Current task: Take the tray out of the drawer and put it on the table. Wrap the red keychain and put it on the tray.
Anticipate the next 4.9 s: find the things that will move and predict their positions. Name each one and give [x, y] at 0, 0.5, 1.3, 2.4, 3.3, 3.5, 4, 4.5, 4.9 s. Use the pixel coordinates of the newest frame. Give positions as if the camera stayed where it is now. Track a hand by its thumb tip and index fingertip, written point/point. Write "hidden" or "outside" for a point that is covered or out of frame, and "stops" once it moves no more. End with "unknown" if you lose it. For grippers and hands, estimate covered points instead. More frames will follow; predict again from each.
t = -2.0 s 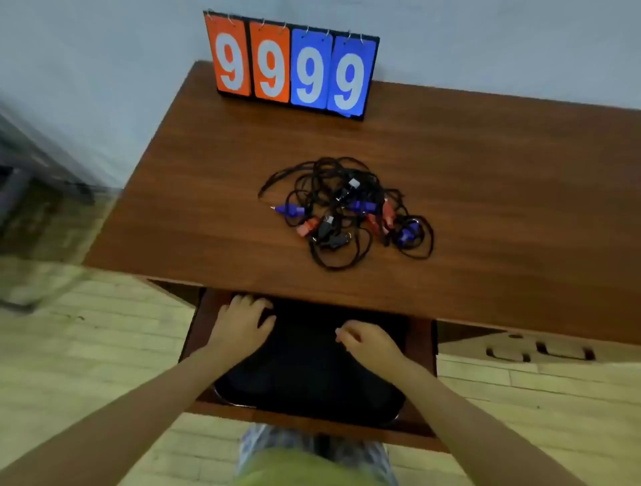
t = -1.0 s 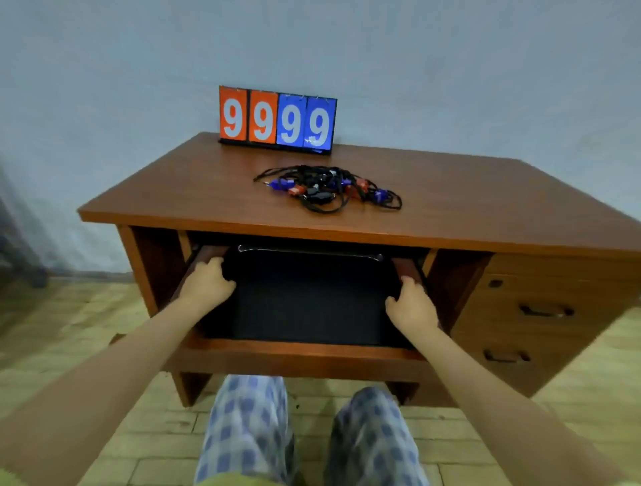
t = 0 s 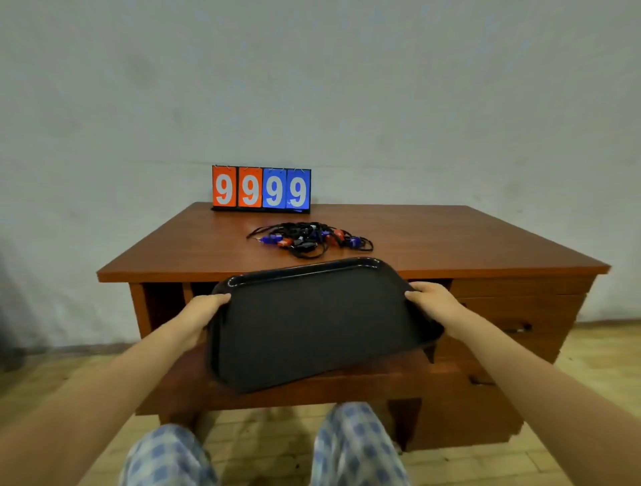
black plastic tray: [320, 323] [260, 220] [199, 234] [234, 232] [244, 232] stops
red whistle keychain with black lanyard: [285, 243] [285, 243] [285, 243] [285, 243] [285, 243] [285, 243] [302, 223] [317, 205] [328, 193]
left hand: [233, 294]/[237, 304] [204, 232]/[203, 232] [143, 245]/[152, 249] [178, 233]/[188, 236] [224, 228]/[221, 226] [289, 227]/[290, 232] [339, 230]/[334, 232] [342, 215]/[345, 215] [326, 189]/[331, 187]
right hand: [406, 290]/[396, 292] [296, 234]/[302, 223] [251, 242]/[245, 237] [279, 235]/[282, 231] [294, 230]/[287, 225] [329, 215]/[323, 216] [349, 225]/[350, 232] [363, 205]/[355, 205] [338, 208]/[334, 200]

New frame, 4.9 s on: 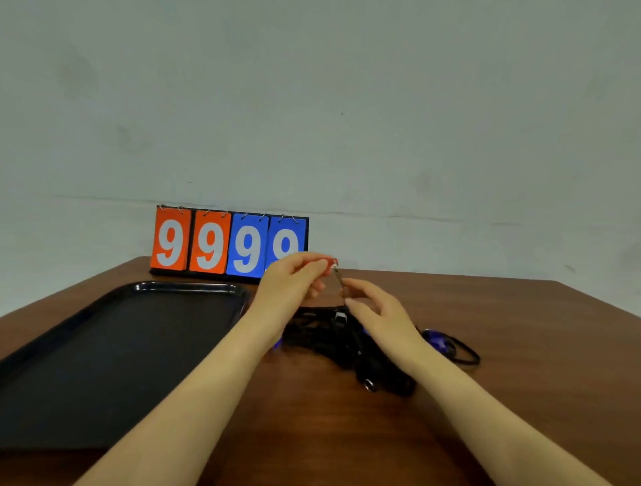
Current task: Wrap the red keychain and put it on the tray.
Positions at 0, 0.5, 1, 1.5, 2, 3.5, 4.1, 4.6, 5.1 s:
red whistle keychain with black lanyard: [327, 265] [263, 254] [267, 264] [327, 267] [319, 294] [343, 305] [361, 289] [337, 299] [360, 309]
left hand: [322, 260]/[333, 257] [271, 248]/[275, 236] [264, 260]/[268, 250] [329, 259]/[338, 254] [327, 290]/[332, 278] [352, 300]/[359, 290] [350, 286]/[357, 277] [331, 287]/[332, 273] [358, 303]/[366, 287]
right hand: [347, 299]/[338, 281] [388, 262]/[389, 276] [444, 248]/[431, 253] [344, 304]/[342, 273] [387, 281]/[390, 303] [368, 288]/[369, 309] [361, 296]/[358, 316] [341, 310]/[333, 323] [379, 282]/[370, 298]

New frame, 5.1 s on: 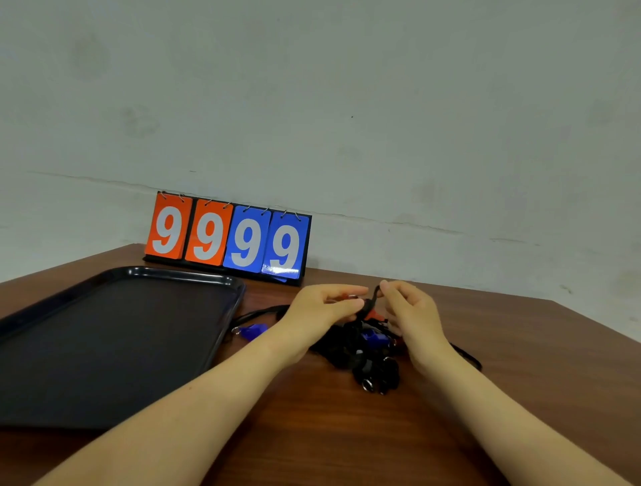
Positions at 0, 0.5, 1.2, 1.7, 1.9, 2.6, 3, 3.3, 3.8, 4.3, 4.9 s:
red whistle keychain with black lanyard: [363, 307] [349, 287] [365, 301] [346, 286] [339, 284] [368, 297] [347, 287] [336, 294] [353, 300] [357, 298] [341, 287]
left hand: [360, 300]/[369, 284] [341, 278]/[345, 267] [363, 296]/[375, 284] [337, 275]/[344, 264] [330, 273]/[337, 260] [358, 291]/[371, 283] [337, 281]/[344, 272] [332, 282]/[337, 273] [344, 288]/[353, 286] [362, 304]/[364, 284] [336, 273]/[349, 284]
right hand: [383, 281]/[373, 296] [341, 310]/[332, 322] [387, 276]/[376, 298] [345, 308]/[348, 340] [356, 297]/[356, 326] [372, 289]/[373, 310] [357, 303]/[346, 314] [351, 307]/[344, 315] [369, 293]/[358, 293] [372, 297]/[360, 297] [357, 297]/[351, 294]

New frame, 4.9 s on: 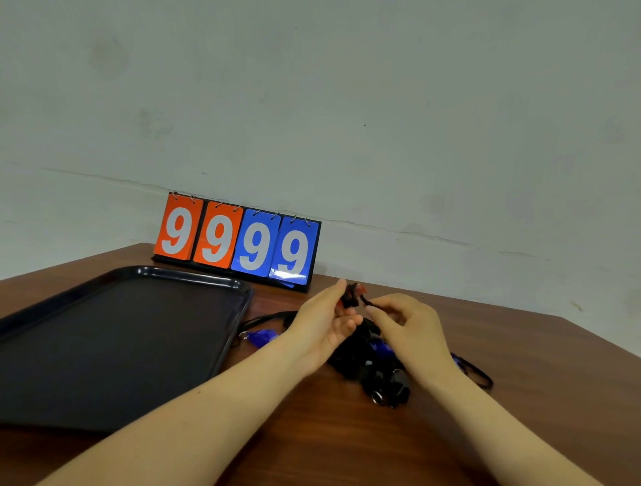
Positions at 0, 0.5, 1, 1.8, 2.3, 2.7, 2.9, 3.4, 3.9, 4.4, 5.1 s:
red whistle keychain with black lanyard: [352, 296] [357, 300] [360, 307] [366, 310] [362, 306] [359, 308] [364, 308] [357, 310] [350, 316] [349, 308] [386, 308]
left hand: [348, 281]/[360, 292] [355, 282]/[363, 295] [358, 285]/[367, 299] [356, 295]/[366, 304] [362, 293]/[366, 305] [369, 294]/[367, 307] [364, 293]/[367, 306] [360, 294]/[369, 309] [348, 300]/[367, 318] [344, 292]/[365, 305] [350, 295]/[358, 286]
right hand: [368, 306]/[361, 303] [371, 304]/[366, 300] [372, 303]/[366, 296] [377, 298]/[373, 308] [373, 301]/[364, 309] [373, 301]/[367, 304] [375, 301]/[367, 304] [373, 296]/[364, 297] [363, 303]/[356, 299] [358, 301]/[351, 297] [383, 305]/[378, 281]

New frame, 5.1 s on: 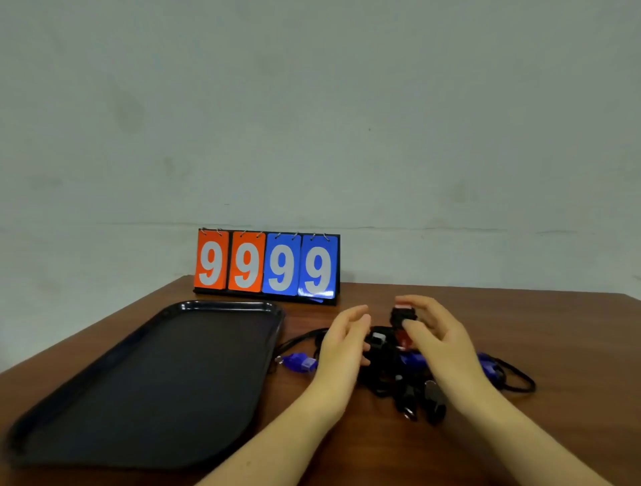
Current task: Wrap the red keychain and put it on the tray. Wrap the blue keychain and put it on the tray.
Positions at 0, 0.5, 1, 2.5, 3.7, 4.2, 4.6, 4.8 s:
red whistle keychain with black lanyard: [403, 324] [260, 330] [177, 327] [186, 321] stops
blue whistle keychain with black lanyard: [298, 363] [298, 363] hidden [319, 346] [299, 278] [280, 282] [337, 312] [366, 328]
left hand: [367, 313]/[374, 303] [187, 300]/[192, 300] [96, 354]/[118, 363] [330, 348]/[328, 336] [302, 269]/[302, 268] [288, 279]/[287, 273] [369, 293]/[372, 305] [389, 312]/[400, 323]
right hand: [401, 320]/[392, 298] [267, 321]/[264, 306] [178, 316]/[189, 314] [378, 353]/[378, 353] [381, 304]/[378, 324] [445, 254]/[428, 258] [403, 279]/[399, 305] [405, 280]/[401, 304]

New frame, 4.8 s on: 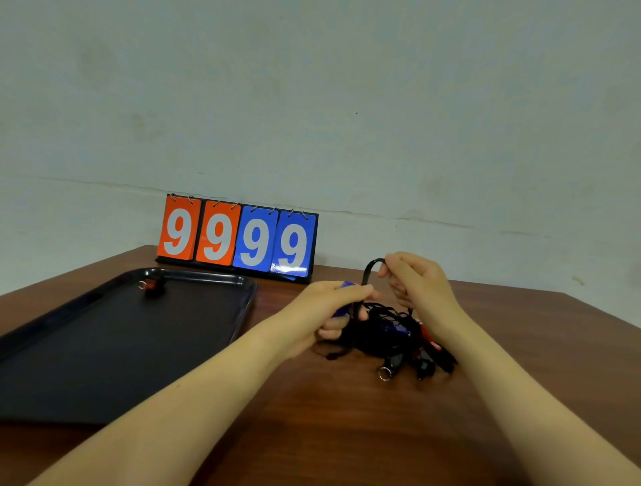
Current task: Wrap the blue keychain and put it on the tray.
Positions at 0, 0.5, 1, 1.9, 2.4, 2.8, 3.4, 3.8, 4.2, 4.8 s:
blue whistle keychain with black lanyard: [346, 299] [247, 237] [279, 258] [289, 257] [304, 262] [304, 262] [298, 262] [289, 259] [280, 254] [310, 272]
blue whistle keychain with black lanyard: [449, 349] [449, 349] [414, 313] [400, 327] [401, 342] [387, 330] [367, 313] [332, 294] [296, 316] [316, 333]
left hand: [369, 285]/[378, 297] [257, 216]/[270, 221] [290, 252]/[290, 244] [306, 250]/[313, 263] [328, 254]/[331, 266] [327, 255]/[330, 266] [319, 259]/[315, 270] [308, 252]/[306, 265] [298, 245]/[301, 256] [331, 269]/[324, 283]
right hand: [386, 256]/[381, 278] [383, 280]/[402, 306] [427, 234]/[411, 239] [362, 284]/[357, 293] [367, 276]/[360, 286] [329, 303]/[347, 303] [371, 269]/[359, 275] [414, 241]/[412, 255] [343, 304]/[337, 314] [354, 275]/[348, 302]

